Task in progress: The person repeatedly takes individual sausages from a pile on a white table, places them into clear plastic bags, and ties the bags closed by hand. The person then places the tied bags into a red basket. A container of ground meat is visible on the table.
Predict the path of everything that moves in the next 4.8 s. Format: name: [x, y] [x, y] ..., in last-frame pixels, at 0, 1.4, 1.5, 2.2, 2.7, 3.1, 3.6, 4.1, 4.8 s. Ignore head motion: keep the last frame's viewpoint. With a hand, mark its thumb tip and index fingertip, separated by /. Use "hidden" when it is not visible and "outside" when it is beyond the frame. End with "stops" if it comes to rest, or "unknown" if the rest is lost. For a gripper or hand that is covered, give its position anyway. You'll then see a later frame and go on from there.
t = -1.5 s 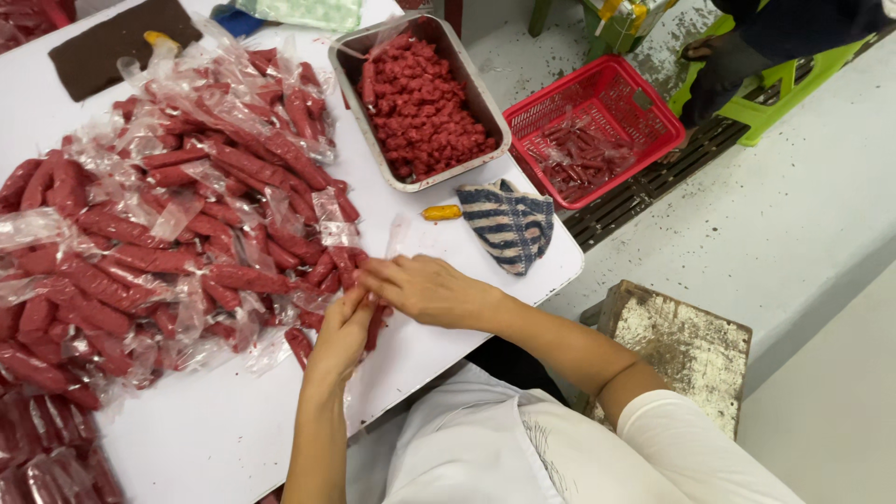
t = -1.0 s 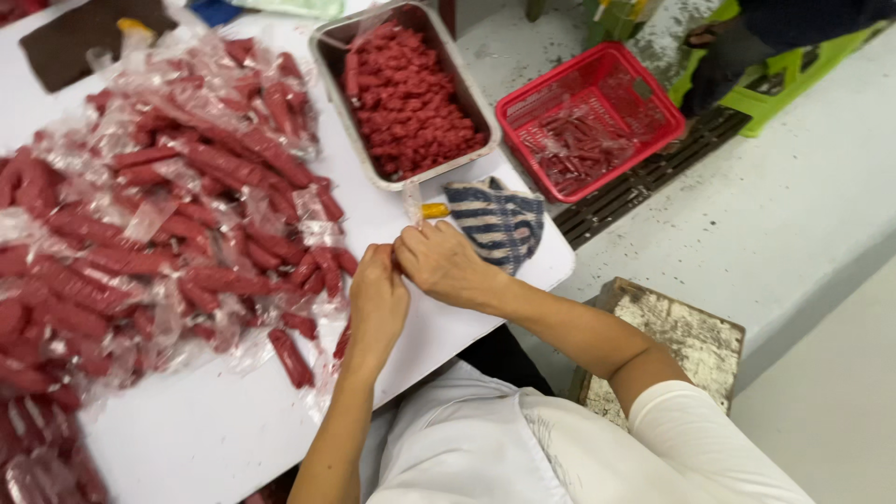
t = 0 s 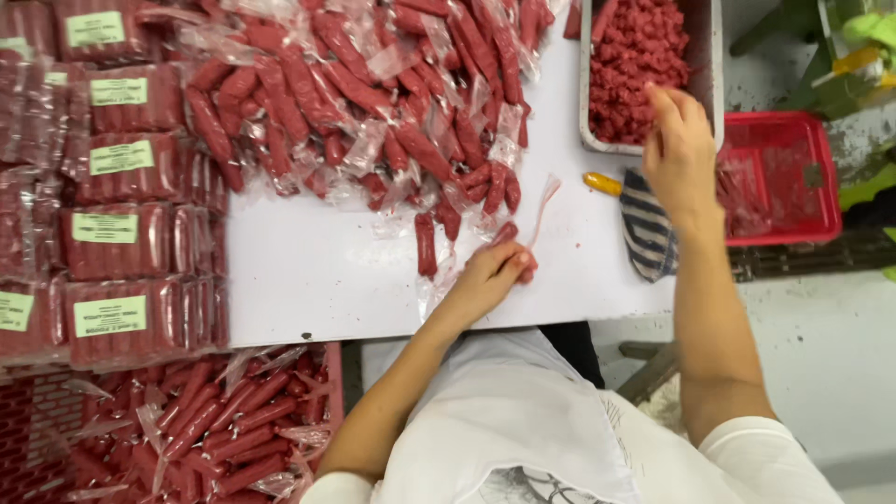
red sausage in clear wrapper: [512, 249] [552, 251] [546, 264] [528, 258] [517, 265] [507, 264] [533, 265] hidden hidden
red sausage in clear wrapper: hidden hidden hidden hidden hidden hidden hidden [476, 173] [555, 287]
left hand: [525, 255]/[530, 271] [550, 255]/[547, 252] [548, 249]/[542, 248] [524, 247]/[531, 247] [524, 256]/[528, 251] [512, 251]/[516, 241] [544, 251]/[544, 252] [331, 339]/[311, 345] [588, 248]/[587, 274]
right hand: [663, 126]/[650, 86] [555, 251]/[554, 231] [550, 249]/[548, 235] [533, 243]/[528, 241] [529, 240]/[526, 240] [521, 240]/[520, 242] [583, 214]/[575, 226] [448, 208]/[466, 179] [613, 190]/[613, 200]

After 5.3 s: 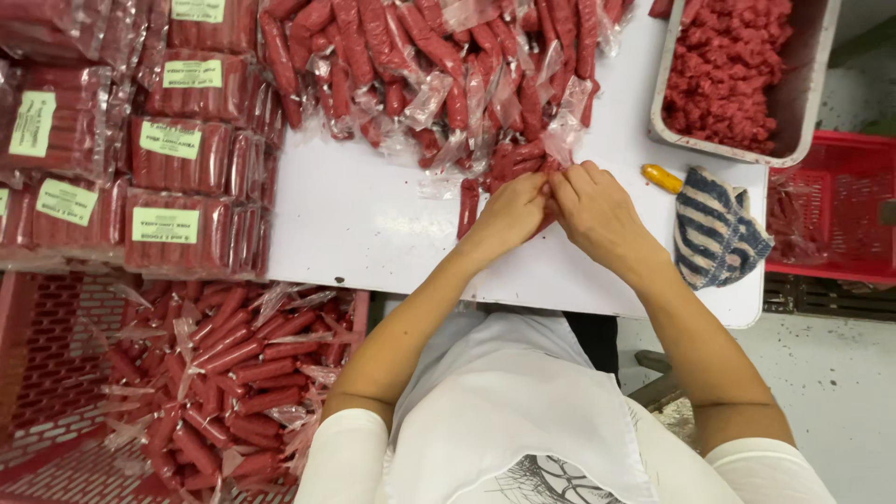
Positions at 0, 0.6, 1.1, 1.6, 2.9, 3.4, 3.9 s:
red sausage in clear wrapper: [547, 207] [610, 235] [593, 213] [579, 224] [594, 244] [569, 242] hidden
left hand: [543, 193]/[553, 193] [647, 193]/[630, 204] [600, 219]/[606, 215] [587, 235]/[587, 225] [602, 245]/[614, 243] [581, 238]/[583, 242] [437, 247]/[431, 224]
right hand: [554, 198]/[555, 180] [714, 149]/[719, 156] [611, 239]/[599, 188] [599, 249]/[604, 250] [592, 236]/[592, 225] [616, 182]/[613, 185] [614, 141]/[606, 142]

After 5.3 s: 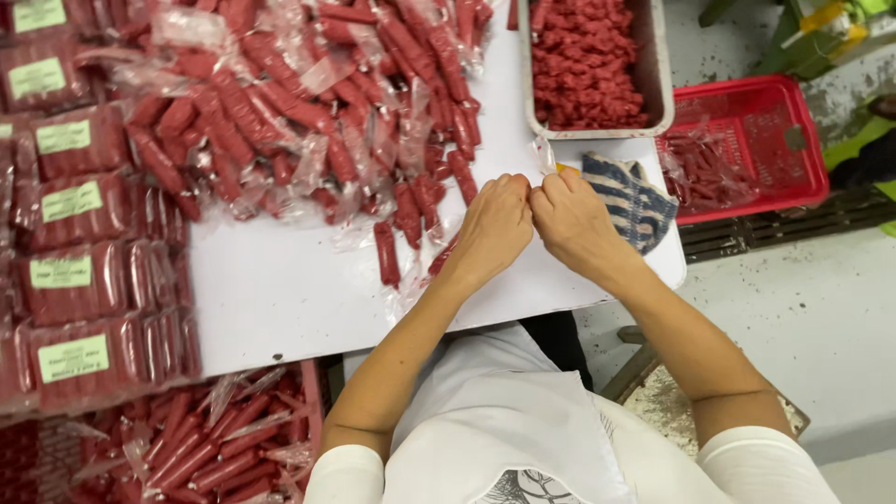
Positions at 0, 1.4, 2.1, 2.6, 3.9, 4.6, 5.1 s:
red sausage in clear wrapper: [524, 210] [467, 262] [481, 250] [496, 260] hidden hidden hidden
red sausage in clear wrapper: hidden hidden hidden hidden hidden [503, 244] [487, 262]
left hand: [521, 204]/[522, 204] [479, 265]/[483, 265] [485, 254]/[483, 247] [492, 242]/[489, 243] [293, 347]/[279, 359] [511, 197]/[514, 221] [487, 218]/[508, 244]
right hand: [532, 203]/[541, 199] [510, 249]/[499, 246] [492, 245]/[490, 254] [508, 243]/[497, 240] [453, 170]/[435, 165] [497, 190]/[484, 177] [442, 182]/[448, 182]

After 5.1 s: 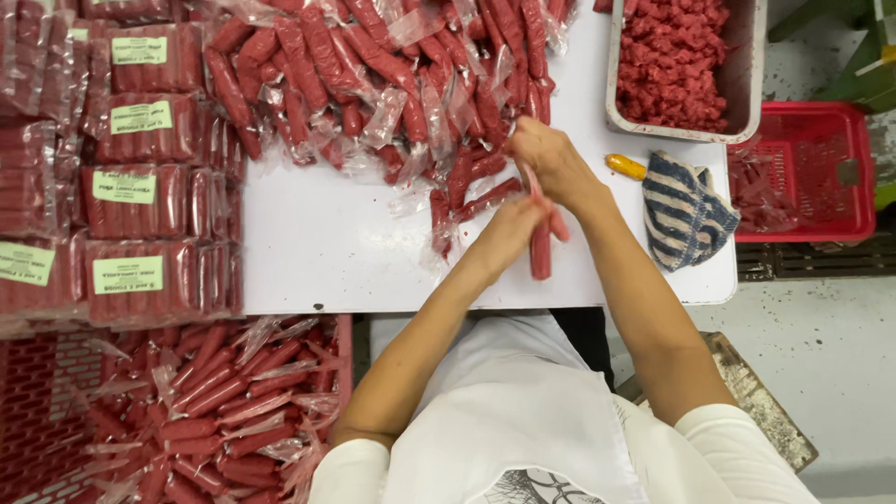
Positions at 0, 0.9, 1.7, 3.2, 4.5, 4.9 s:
red sausage in clear wrapper: [540, 245] [529, 228] [517, 241] [535, 260] hidden hidden
red sausage in clear wrapper: [522, 160] [522, 160] [522, 160] [522, 160] [589, 238] [525, 239]
left hand: [554, 200]/[569, 229] [533, 201]/[527, 193] [509, 216]/[509, 214] [549, 258]/[544, 252] [606, 223]/[607, 243] [531, 214]/[548, 212]
right hand: [505, 157]/[509, 158] [552, 213]/[532, 206] [520, 208]/[512, 202] [554, 219]/[553, 226] [646, 184]/[633, 180] [607, 170]/[621, 135]

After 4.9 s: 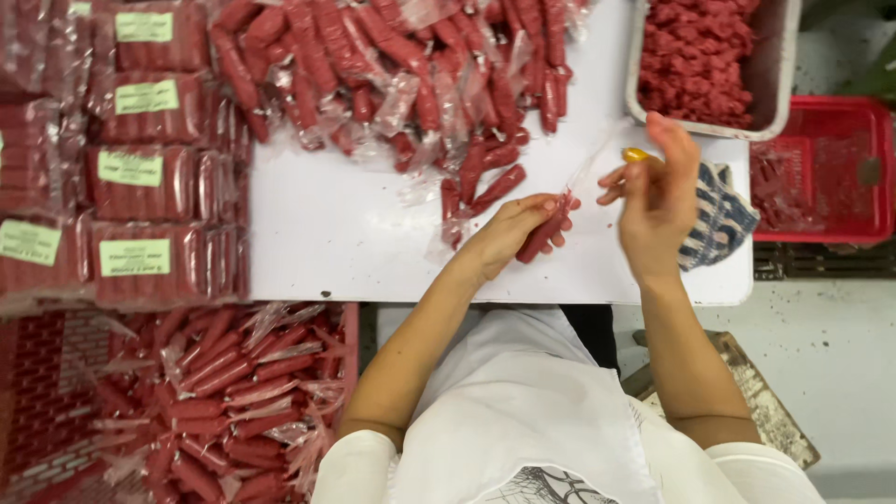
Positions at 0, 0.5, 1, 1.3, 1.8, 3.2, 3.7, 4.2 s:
red sausage in clear wrapper: [543, 231] [564, 207] [511, 226] [522, 206] [519, 232] [555, 230] [551, 231] [476, 254]
left hand: [553, 206]/[569, 205] [560, 200]/[558, 202] [544, 181]/[527, 198] [525, 164]/[537, 173] [532, 227]/[535, 223] [552, 220]/[549, 226] [565, 225]/[558, 225] [497, 245]/[498, 240]
right hand: [639, 163]/[658, 126] [572, 192]/[575, 186] [663, 169]/[662, 173] [672, 116]/[701, 99] [578, 223]/[573, 212] [559, 221]/[551, 213] [568, 205]/[562, 214] [552, 180]/[544, 182]

